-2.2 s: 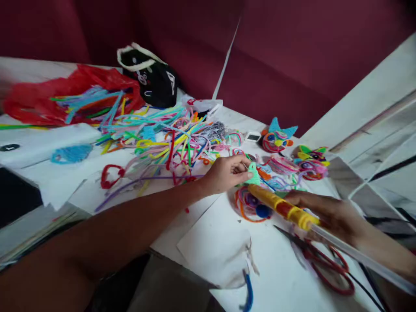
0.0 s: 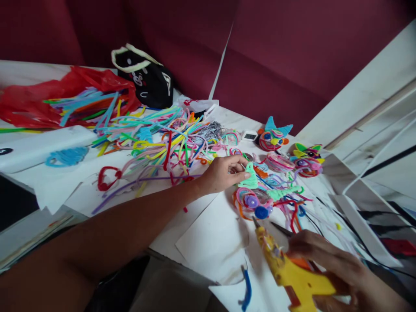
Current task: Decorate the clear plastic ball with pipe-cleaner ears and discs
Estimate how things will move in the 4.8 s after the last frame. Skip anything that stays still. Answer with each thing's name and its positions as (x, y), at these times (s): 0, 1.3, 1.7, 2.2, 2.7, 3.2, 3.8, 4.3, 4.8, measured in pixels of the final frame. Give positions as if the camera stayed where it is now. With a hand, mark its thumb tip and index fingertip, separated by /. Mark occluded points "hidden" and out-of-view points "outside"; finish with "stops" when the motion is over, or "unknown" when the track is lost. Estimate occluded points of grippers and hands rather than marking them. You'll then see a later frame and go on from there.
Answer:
yellow hot glue gun: (292, 276) (281, 273) stops
left hand: (250, 177)/(247, 172) (251, 180)/(251, 175) (247, 184)/(247, 180) (235, 187)/(236, 186) (238, 188)/(234, 187) (239, 188)/(233, 187) (243, 188)/(236, 186) stops
right hand: (312, 297)/(291, 260) (261, 186)/(259, 189) (259, 187)/(259, 192) (257, 187)/(258, 191) (257, 186)/(258, 191) (303, 179)/(300, 167) (280, 195)/(281, 183) (276, 195)/(277, 185) (277, 197)/(277, 187)

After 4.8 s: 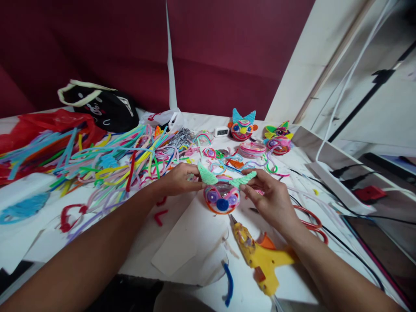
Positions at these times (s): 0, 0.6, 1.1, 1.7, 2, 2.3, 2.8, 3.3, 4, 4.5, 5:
left hand: (208, 186)/(207, 185) (207, 187)/(206, 185) (208, 187)/(210, 185) (206, 187)/(209, 186) (207, 187)/(209, 186) (206, 188)/(209, 186) (205, 189)/(208, 186) (207, 189)/(205, 187) (205, 189)/(205, 186) (201, 195)/(202, 185) (205, 212)/(213, 181)
right hand: (241, 186)/(241, 176) (242, 188)/(241, 178) (243, 189)/(241, 179) (244, 190)/(243, 180) (245, 190)/(244, 180) (245, 191)/(244, 180) (243, 192)/(244, 176) (241, 193)/(244, 176) (240, 194)/(241, 184) (239, 194)/(241, 185) (234, 213)/(235, 192)

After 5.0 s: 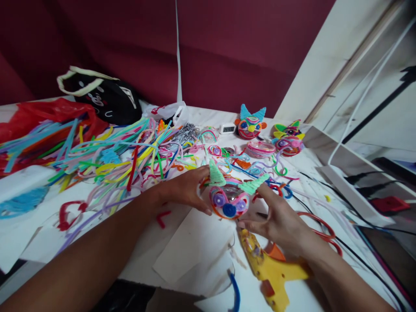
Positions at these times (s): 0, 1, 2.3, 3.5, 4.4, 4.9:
clear plastic ball decorated with pipe cleaners: (229, 199) (234, 193) (280, 184) (252, 180) (249, 182) (249, 184)
mint green pipe-cleaner ear: (216, 175) (219, 166) (264, 124) (249, 147) (260, 168) (265, 174)
left hand: (211, 216)/(220, 182) (220, 210)/(226, 176) (277, 246)/(270, 147) (251, 194)/(245, 151) (253, 208)/(243, 157) (258, 215)/(241, 165)
right hand: (242, 219)/(243, 195) (243, 213)/(245, 195) (289, 214)/(296, 173) (248, 203)/(256, 163) (243, 204)/(253, 170) (244, 208)/(256, 169)

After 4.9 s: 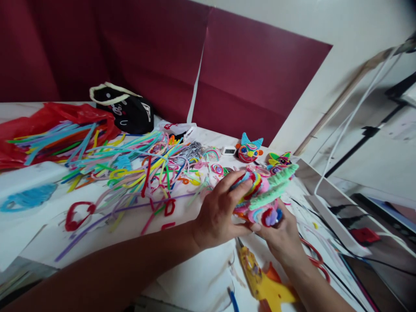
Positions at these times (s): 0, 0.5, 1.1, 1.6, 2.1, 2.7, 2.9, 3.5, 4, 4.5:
clear plastic ball decorated with pipe cleaners: (255, 201) (252, 201) (252, 203) (255, 213) (255, 214) (254, 214) (254, 213) (254, 213) (254, 215) (253, 211)
mint green pipe-cleaner ear: (268, 194) (258, 191) (250, 179) (266, 185) (268, 186) (268, 183) (268, 183) (269, 187) (270, 192) (265, 188)
left hand: (263, 228)/(254, 184) (256, 223)/(246, 179) (254, 223)/(243, 176) (255, 233)/(250, 183) (257, 239)/(253, 185) stops
right hand: (249, 222)/(258, 190) (243, 218)/(251, 190) (285, 204)/(305, 172) (261, 201)/(258, 150) (263, 198)/(257, 163) (262, 194)/(257, 161) (263, 194)/(258, 162) (267, 195)/(261, 166) (269, 200)/(269, 179) (265, 195)/(263, 176)

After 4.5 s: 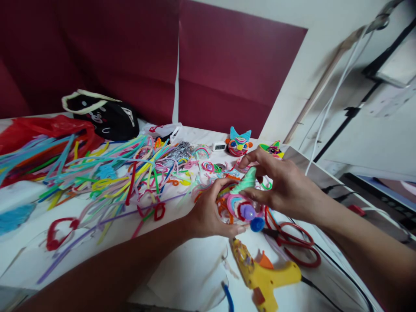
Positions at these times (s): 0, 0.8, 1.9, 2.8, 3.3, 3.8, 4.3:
clear plastic ball decorated with pipe cleaners: (239, 205) (236, 196) (225, 186) (236, 189) (237, 193) (233, 194) (230, 206)
mint green pipe-cleaner ear: (246, 182) (231, 164) (222, 162) (263, 228) (297, 202) (297, 192) (298, 194)
left hand: (245, 232)/(235, 181) (238, 217)/(226, 170) (228, 197)/(213, 162) (237, 212)/(234, 175) (232, 210)/(237, 177) (240, 212)/(229, 177) (235, 209)/(231, 195)
right hand: (247, 189)/(243, 170) (271, 149)/(265, 130) (252, 185)/(252, 171) (277, 229)/(258, 222) (277, 204)/(285, 198) (277, 197)/(288, 190) (279, 199)/(290, 192)

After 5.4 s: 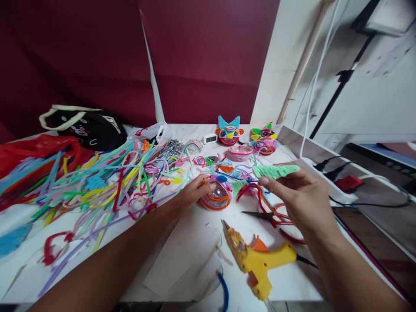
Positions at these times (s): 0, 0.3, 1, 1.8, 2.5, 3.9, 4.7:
clear plastic ball decorated with pipe cleaners: (216, 192) (217, 189) (220, 178) stops
mint green pipe-cleaner ear: (273, 172) (270, 172) (255, 180) (253, 192) (249, 194) stops
right hand: (259, 179)/(267, 175) (257, 180)/(268, 180) (249, 191)/(259, 193) (250, 191)/(248, 187) (245, 193)/(244, 193) (241, 196)/(242, 192) (283, 261)/(257, 249)

